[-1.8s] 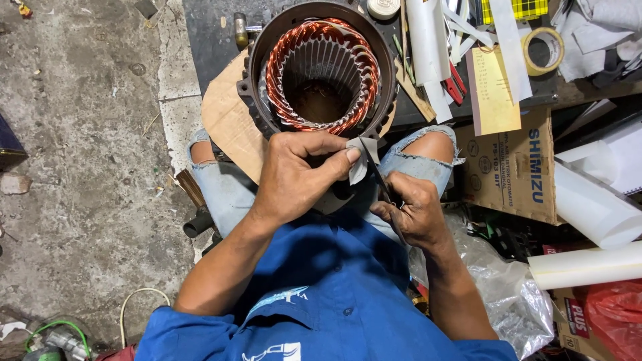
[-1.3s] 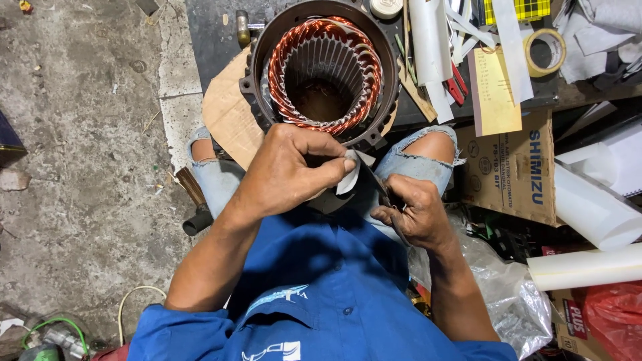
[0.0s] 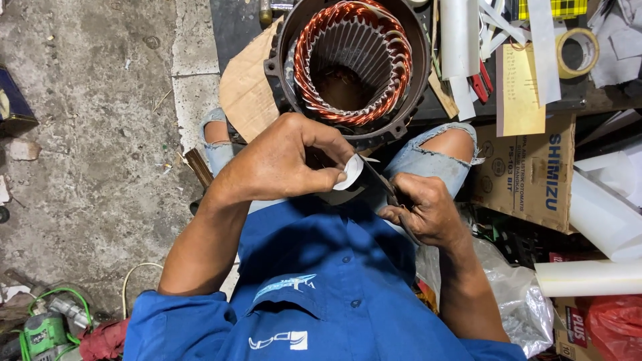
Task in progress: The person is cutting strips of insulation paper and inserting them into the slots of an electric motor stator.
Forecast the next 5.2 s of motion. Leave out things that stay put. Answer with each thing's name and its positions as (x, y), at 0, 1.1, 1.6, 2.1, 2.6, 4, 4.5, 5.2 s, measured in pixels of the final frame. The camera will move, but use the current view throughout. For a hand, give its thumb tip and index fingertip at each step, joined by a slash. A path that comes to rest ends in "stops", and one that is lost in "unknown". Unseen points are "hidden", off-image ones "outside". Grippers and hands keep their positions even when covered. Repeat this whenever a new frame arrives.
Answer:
black scissors: (389, 191) (388, 187) (432, 134) (431, 118) (408, 142) (383, 163) (384, 164) (388, 168)
small white insulation paper piece: (350, 172) (338, 172) (363, 134) (368, 136) (351, 123) (345, 121) (344, 121) (349, 124)
left hand: (338, 175)/(355, 165) (332, 164)/(344, 155) (362, 135)/(352, 111) (363, 150)/(364, 115) (357, 126)/(345, 107) (352, 127)/(335, 114) (352, 127)/(335, 111) (354, 127)/(338, 107)
right hand: (373, 212)/(399, 208) (376, 209)/(395, 206) (382, 162)/(393, 149) (390, 146)/(401, 136) (384, 168)/(388, 172) (360, 177)/(387, 186) (365, 181)/(393, 188) (368, 183)/(398, 190)

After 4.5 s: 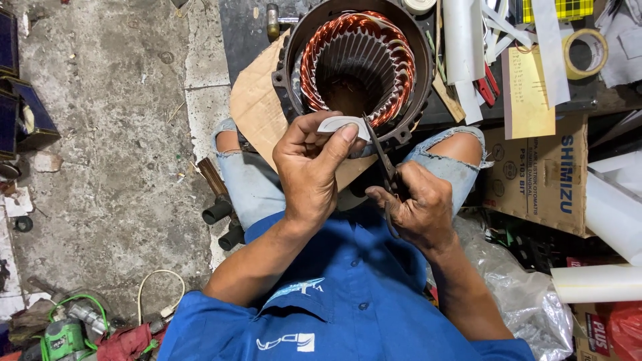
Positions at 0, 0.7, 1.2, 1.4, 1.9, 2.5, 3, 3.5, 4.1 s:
black scissors: (386, 166) (390, 171) (395, 174) (397, 173) (397, 175) (400, 178) (400, 180) (398, 184) (401, 187)
small white insulation paper piece: (345, 125) (350, 127) (356, 133) (358, 134) (363, 144) (365, 151) (361, 158) (358, 166) (354, 176)
left hand: (353, 131)/(337, 116) (354, 131)/(340, 112) (364, 137)/(352, 118) (363, 139)/(354, 121) (357, 137)/(356, 128) (360, 143)/(360, 134) (358, 146)/(360, 140) (356, 154)/(358, 150) (350, 169)/(356, 164)
right hand: (367, 183)/(396, 190) (370, 186)/(401, 192) (373, 187)/(406, 193) (376, 188)/(408, 194) (374, 189)/(407, 194) (377, 193)/(407, 196) (380, 198)/(410, 199) (377, 200)/(406, 200) (383, 202)/(415, 201)

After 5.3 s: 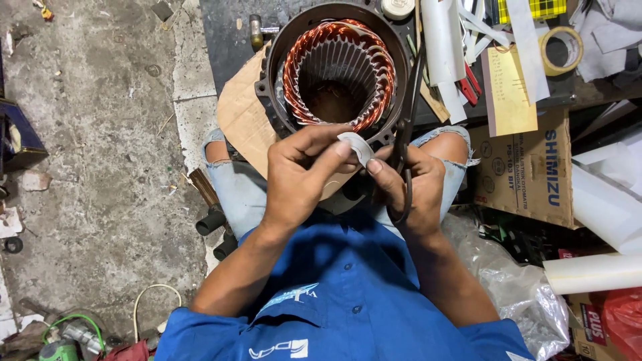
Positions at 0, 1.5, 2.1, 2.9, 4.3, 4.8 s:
black scissors: (404, 130) (428, 89) (420, 81) hidden hidden hidden
small white insulation paper piece: (357, 146) outside outside outside (330, 0) outside
left hand: (344, 145)/(347, 127) (318, 7)/outside outside (317, 10)/outside (307, 8)/outside outside/(314, 4)
right hand: (369, 163)/(372, 163) (423, 108)/(437, 103) (438, 47)/(445, 34) outside outside/(354, 6) outside/(351, 6)

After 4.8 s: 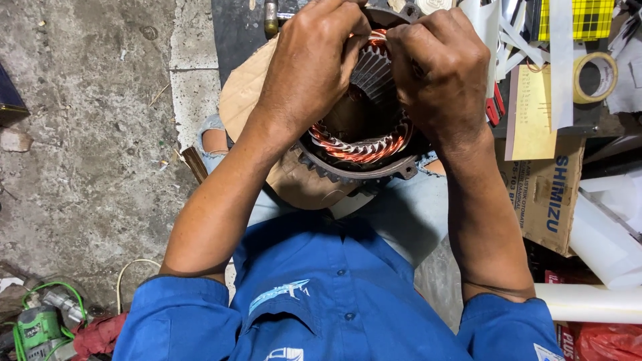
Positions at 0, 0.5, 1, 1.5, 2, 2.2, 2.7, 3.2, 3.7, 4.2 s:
left hand: (364, 34)/(356, 39) (356, 35)/(365, 31) (358, 34)/(363, 35) (365, 33)/(359, 30) (361, 37)/(359, 33) (360, 30)/(361, 32) (364, 32)/(358, 26) (358, 29)/(359, 20) (365, 33)/(362, 29) (364, 33)/(360, 30)
right hand: (391, 31)/(394, 44) (387, 32)/(391, 44) (395, 29)/(393, 50) (404, 51)/(396, 51) (389, 39)/(383, 40) (388, 40)/(383, 40) (390, 44)/(379, 38) (393, 44)/(385, 40) (395, 50)/(382, 45) (392, 52)/(390, 54)

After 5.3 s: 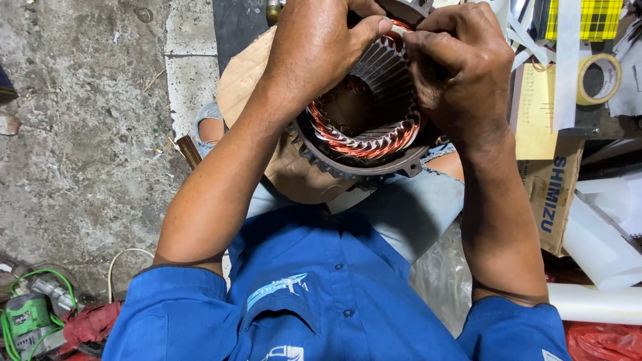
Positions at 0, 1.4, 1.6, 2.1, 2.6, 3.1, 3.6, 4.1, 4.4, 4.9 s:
left hand: (386, 21)/(372, 19) (384, 28)/(383, 23) (384, 28)/(384, 23) (384, 30)/(384, 23) (382, 31)/(383, 24) (364, 30)/(385, 22) (375, 32)/(385, 26) (368, 31)/(376, 23) (372, 26)/(380, 22) (371, 26)/(377, 20)
right hand: (408, 43)/(407, 38) (402, 43)/(403, 29) (402, 45)/(402, 30) (403, 53)/(397, 31) (401, 54)/(394, 32) (400, 34)/(394, 35) (396, 40)/(389, 42) (416, 44)/(415, 29) (411, 41)/(411, 29) (409, 48)/(399, 34)

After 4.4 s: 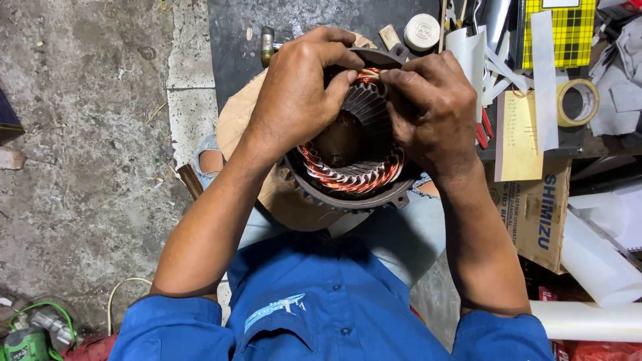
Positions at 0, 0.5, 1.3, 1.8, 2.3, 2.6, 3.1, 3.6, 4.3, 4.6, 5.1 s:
small white insulation paper piece: (371, 73) (364, 76) (363, 81) (366, 77) (368, 79) (370, 78) (372, 86) stops
left hand: (348, 75)/(355, 71) (347, 74)/(353, 69) (354, 78)/(352, 75) (358, 78)/(350, 76) (355, 81)/(352, 72) (350, 79)/(349, 72) (357, 79)/(352, 72) (359, 77)/(351, 72) (359, 80)/(355, 73) (357, 84)/(357, 75) (361, 85)/(362, 82)
right hand: (385, 86)/(384, 75) (384, 91)/(374, 80) (379, 91)/(361, 85) (388, 96)/(364, 85) (387, 91)/(366, 84) (393, 91)/(371, 83) (390, 84)/(383, 76) (390, 104)/(378, 90) (381, 92)/(381, 92) (371, 90)/(377, 81) (369, 86)/(377, 86)

